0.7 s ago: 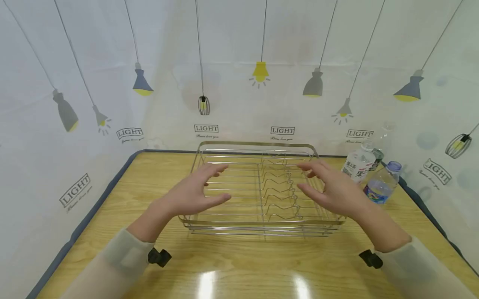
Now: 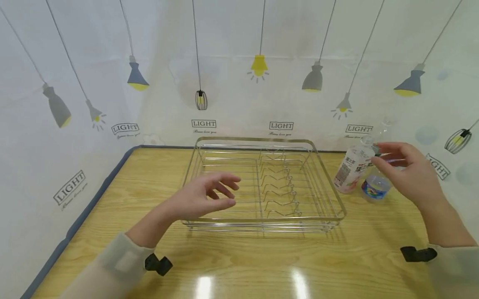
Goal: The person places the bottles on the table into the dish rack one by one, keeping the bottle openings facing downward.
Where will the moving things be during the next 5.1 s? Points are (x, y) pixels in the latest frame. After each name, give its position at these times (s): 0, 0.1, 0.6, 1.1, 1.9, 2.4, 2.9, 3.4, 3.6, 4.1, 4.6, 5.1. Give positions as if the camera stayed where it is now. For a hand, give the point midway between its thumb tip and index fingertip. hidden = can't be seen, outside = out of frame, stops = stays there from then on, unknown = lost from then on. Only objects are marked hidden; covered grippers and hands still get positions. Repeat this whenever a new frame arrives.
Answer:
clear plastic bottle with blue and purple label: (379, 180) (379, 180) (379, 180) (381, 180) (361, 172) (310, 173) (278, 180) (271, 183) (271, 178) (263, 176) (261, 177) (259, 173)
left hand: (239, 189) (241, 193) (246, 199) (250, 198) (251, 195) (257, 188) (258, 175) (259, 176) (257, 175) (243, 171) (250, 176) (253, 173)
right hand: (368, 153) (380, 153) (386, 169) (378, 173) (357, 163) (306, 164) (278, 175) (269, 181) (271, 180) (282, 177) (279, 171) (273, 159)

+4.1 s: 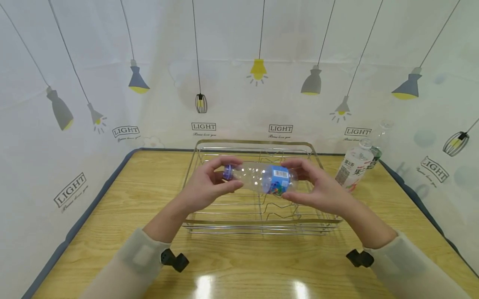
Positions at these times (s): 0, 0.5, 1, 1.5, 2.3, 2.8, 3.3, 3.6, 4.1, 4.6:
clear plastic bottle with blue and purple label: (262, 178) (260, 179) (258, 175) (257, 170) (253, 165) (253, 166) (252, 166) (250, 163) (252, 145) (248, 129)
left hand: (243, 174) (250, 178) (252, 175) (250, 172) (247, 165) (247, 166) (246, 166) (243, 164) (217, 167) (192, 179)
right hand: (281, 179) (278, 173) (273, 161) (270, 154) (260, 159) (258, 159) (257, 159) (255, 156) (258, 140) (254, 123)

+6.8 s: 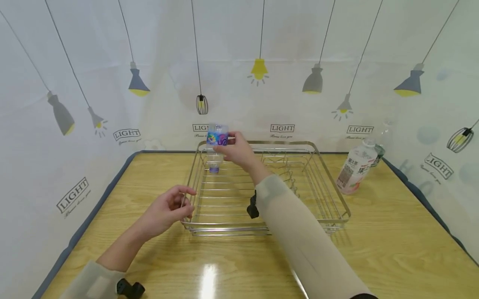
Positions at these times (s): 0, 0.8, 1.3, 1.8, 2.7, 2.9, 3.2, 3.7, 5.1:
clear plastic bottle with blue and purple label: (216, 148) (213, 155) stops
right hand: (221, 142) (217, 149) (217, 149) (218, 149) (231, 128) (234, 122) (250, 120) (307, 132) (363, 153)

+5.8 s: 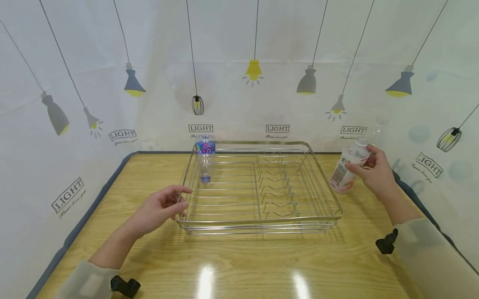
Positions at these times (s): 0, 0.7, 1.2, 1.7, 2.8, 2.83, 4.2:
plastic bottle with pink and white label: (350, 167) (357, 160) (357, 148) (341, 145) (296, 164) (294, 164) (272, 175)
left hand: (193, 196) (193, 196) (192, 196) (191, 195) (229, 172) (232, 171) (254, 174)
right hand: (353, 154) (358, 148) (360, 135) (339, 131) (287, 153) (287, 154) (269, 174)

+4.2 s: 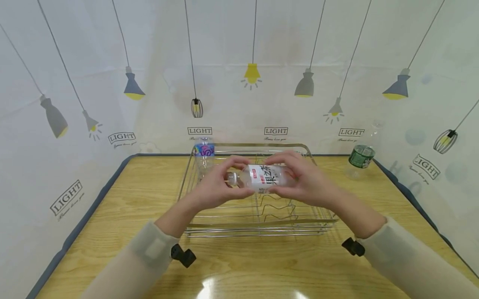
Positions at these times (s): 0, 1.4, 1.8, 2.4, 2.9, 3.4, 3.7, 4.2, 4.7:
plastic bottle with pink and white label: (269, 177) (265, 174) (262, 173) (254, 166) (250, 163) (251, 163) (250, 163) (250, 161) (254, 143)
left hand: (252, 176) (248, 182) (255, 176) (248, 166) (244, 161) (245, 160) (243, 160) (240, 167) (215, 179)
right hand: (267, 176) (282, 162) (275, 157) (272, 143) (262, 155) (257, 157) (255, 158) (255, 155) (259, 137)

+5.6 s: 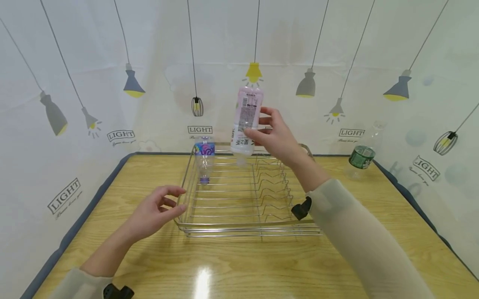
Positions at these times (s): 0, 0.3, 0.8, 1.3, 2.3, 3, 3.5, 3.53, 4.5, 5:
plastic bottle with pink and white label: (246, 125) (239, 122) (228, 123) (227, 128) (225, 151) stops
right hand: (252, 120) (245, 119) (235, 120) (233, 124) (231, 145) (231, 151) (231, 149) (231, 148) (235, 138) (251, 113)

